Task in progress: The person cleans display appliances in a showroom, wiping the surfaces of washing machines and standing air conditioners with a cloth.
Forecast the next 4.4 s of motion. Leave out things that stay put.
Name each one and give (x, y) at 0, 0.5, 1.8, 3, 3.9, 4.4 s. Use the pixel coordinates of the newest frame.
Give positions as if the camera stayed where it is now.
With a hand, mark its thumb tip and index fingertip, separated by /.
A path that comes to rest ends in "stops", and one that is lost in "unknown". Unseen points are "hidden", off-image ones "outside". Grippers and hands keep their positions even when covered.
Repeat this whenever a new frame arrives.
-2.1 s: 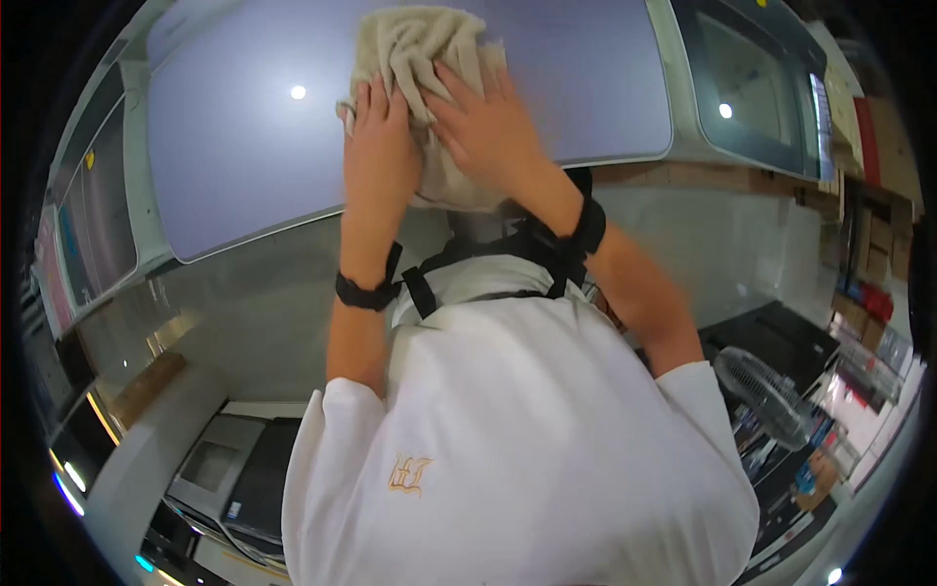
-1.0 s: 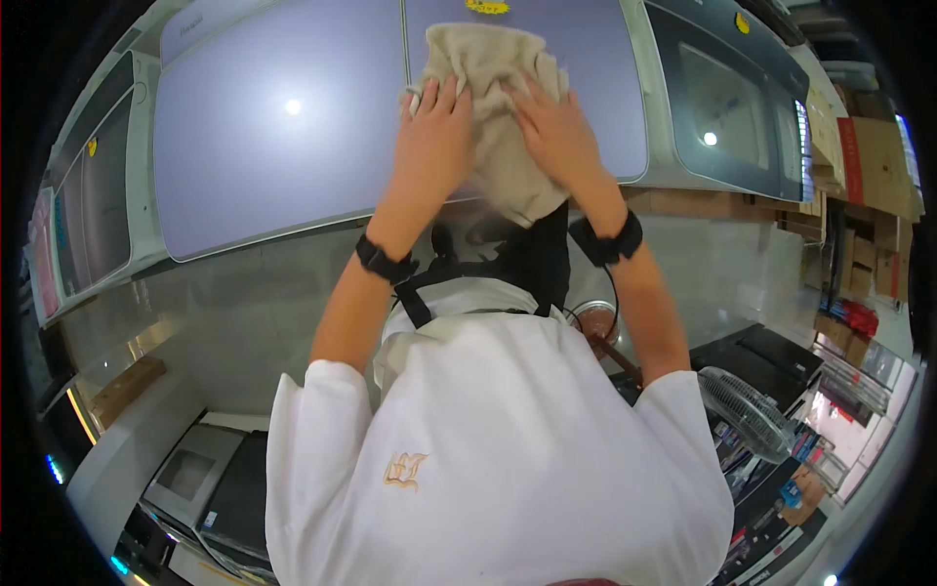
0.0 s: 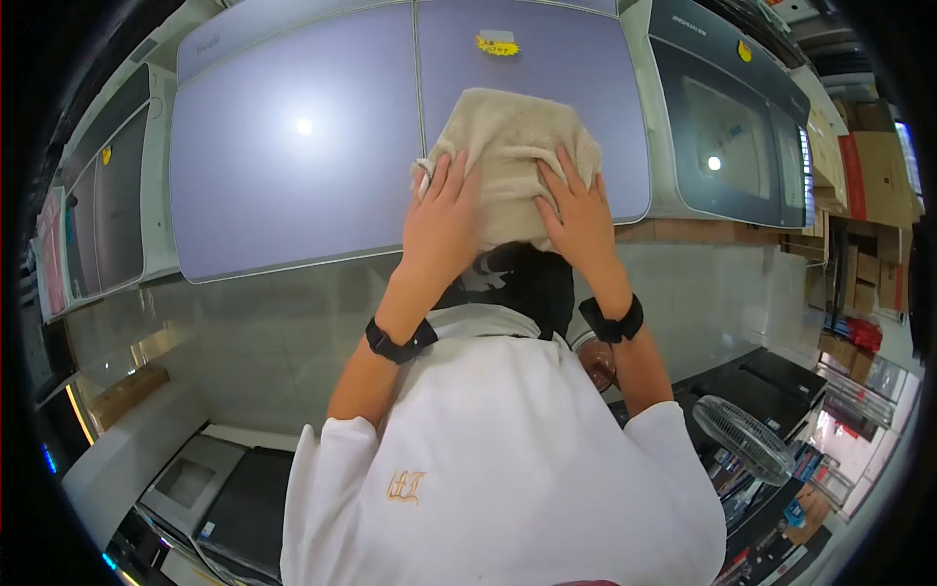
beige cleaning cloth: (511, 164) (511, 160) (460, 177) hidden (343, 195) (227, 233)
left hand: (481, 209)/(473, 166) (491, 190)/(478, 143) (436, 215)/(411, 165) unknown
right hand: (542, 201)/(544, 165) (538, 193)/(538, 158) (509, 170)/(486, 142) unknown

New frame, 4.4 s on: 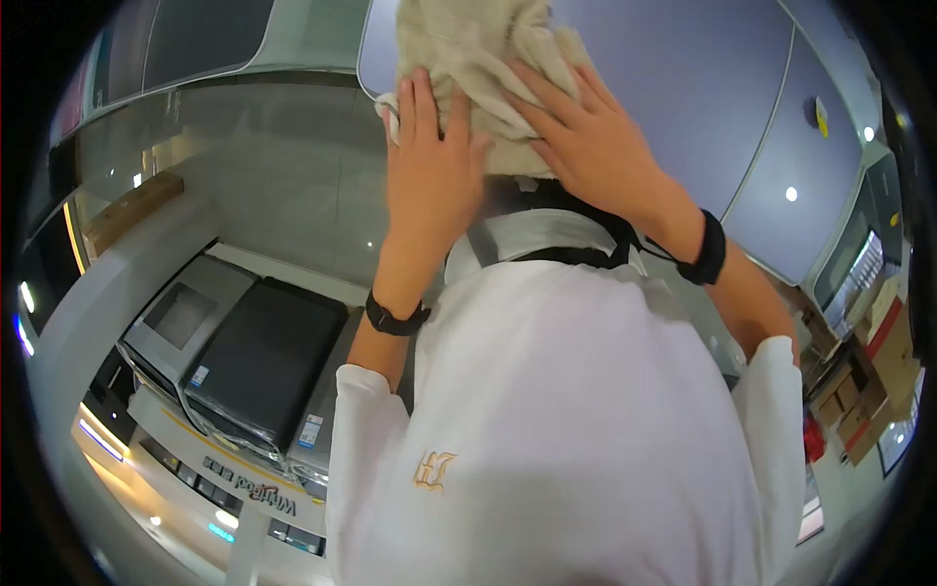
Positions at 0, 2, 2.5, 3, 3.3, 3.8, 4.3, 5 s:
beige cleaning cloth: (480, 76) (667, 42) outside outside (443, 17) (478, 85) (591, 104) (726, 197)
left hand: (480, 132)/(460, 81) outside outside unknown
right hand: (539, 133)/(513, 81) (709, 43)/(702, 15) outside unknown

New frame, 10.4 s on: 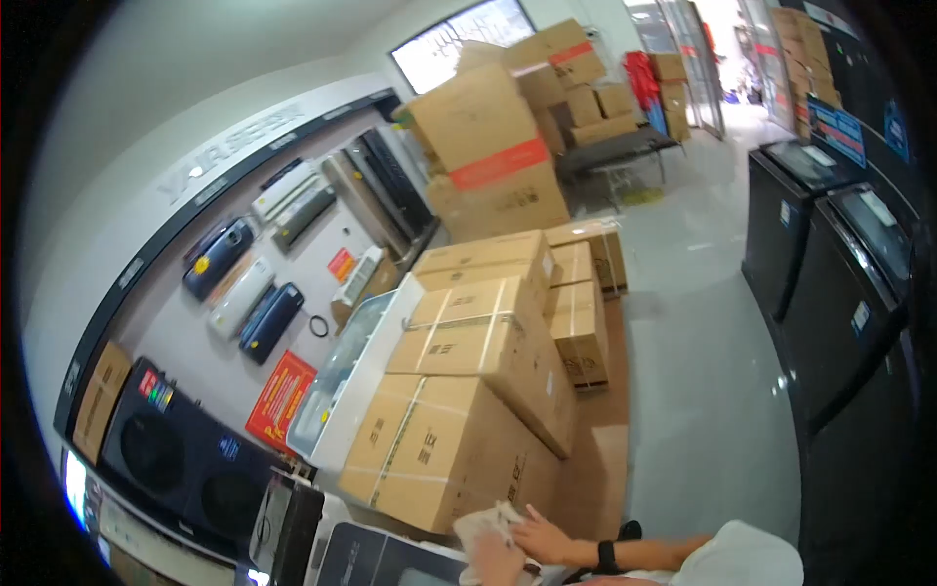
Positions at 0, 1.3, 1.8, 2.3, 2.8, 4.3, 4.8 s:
beige cleaning cloth: (492, 536) (624, 200) (649, 156) (604, 156) (548, 161) (421, 185) (400, 195)
left hand: (518, 538)/(493, 516) (628, 212)/(625, 212) (648, 153)/(647, 156) (606, 151)/(605, 153) (544, 157)/(544, 157) (417, 193)/(417, 193) (409, 204)/(406, 205)
right hand: (521, 547)/(515, 540) (634, 200)/(629, 195) (659, 159)/(657, 158) (609, 157)/(602, 159) (558, 157)/(557, 159) (416, 176)/(416, 177) (393, 184)/(392, 186)

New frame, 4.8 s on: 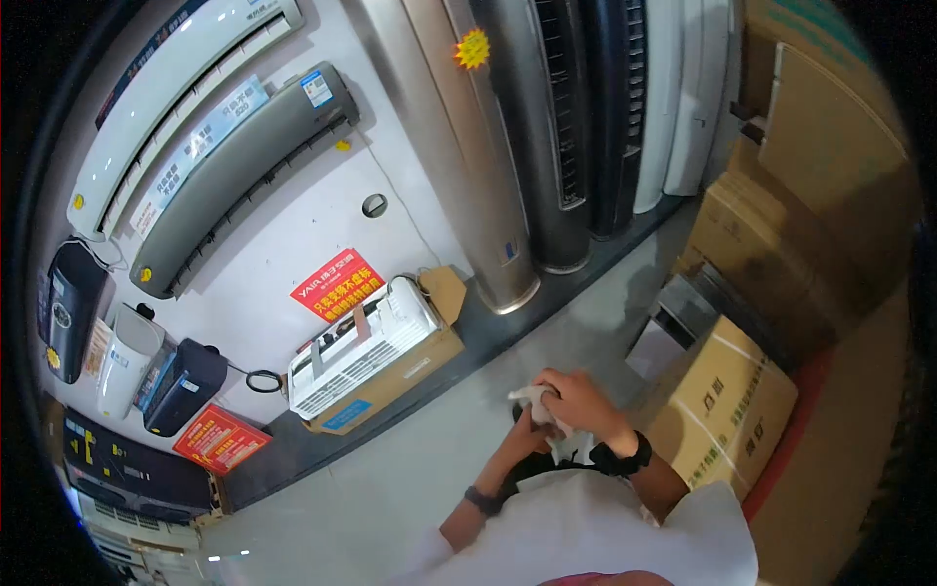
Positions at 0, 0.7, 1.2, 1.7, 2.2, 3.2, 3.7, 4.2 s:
beige cleaning cloth: (543, 410) (457, 267) (421, 146) (444, 114) (451, 104) (473, 126) (431, 131) (426, 150)
left hand: (552, 434)/(549, 409) (434, 283)/(437, 277) (391, 150)/(388, 144) (443, 135)/(420, 134) (460, 124)/(445, 117) (478, 141)/(480, 133) (431, 139)/(424, 134) (436, 163)/(435, 161)
right hand: (545, 392)/(538, 381) (461, 278)/(459, 278) (457, 141)/(453, 134) (470, 97)/(470, 90) (492, 86)/(495, 82) (470, 126)/(484, 110) (447, 140)/(442, 125) (433, 147)/(420, 146)

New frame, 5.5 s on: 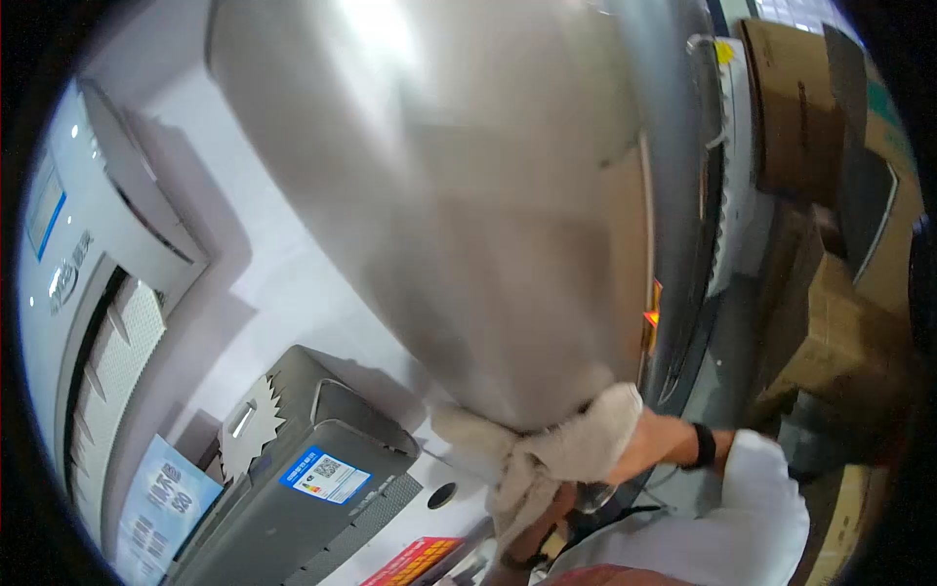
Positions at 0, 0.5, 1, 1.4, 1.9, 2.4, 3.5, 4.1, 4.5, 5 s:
beige cleaning cloth: (542, 451) (509, 342) (532, 196) (575, 396) (686, 471) (726, 406) (709, 247) (707, 246) (703, 234) (715, 253)
left hand: (566, 471)/(541, 443) (522, 400)/(429, 379) (461, 317)/(399, 268) (526, 415)/(490, 402) (679, 471)/(660, 460) (719, 425)/(701, 410) (730, 262)/(722, 251) (727, 257)/(718, 244) (728, 243)/(724, 232) (728, 266)/(724, 252)
right hand: (586, 465)/(554, 459) (602, 312)/(556, 298) (659, 126)/(649, 46) (679, 363)/(670, 327) (719, 449)/(711, 424) (773, 399)/(766, 380) (709, 243)/(704, 230) (692, 246)/(685, 236) (678, 224)/(668, 215) (716, 260)/(709, 238)

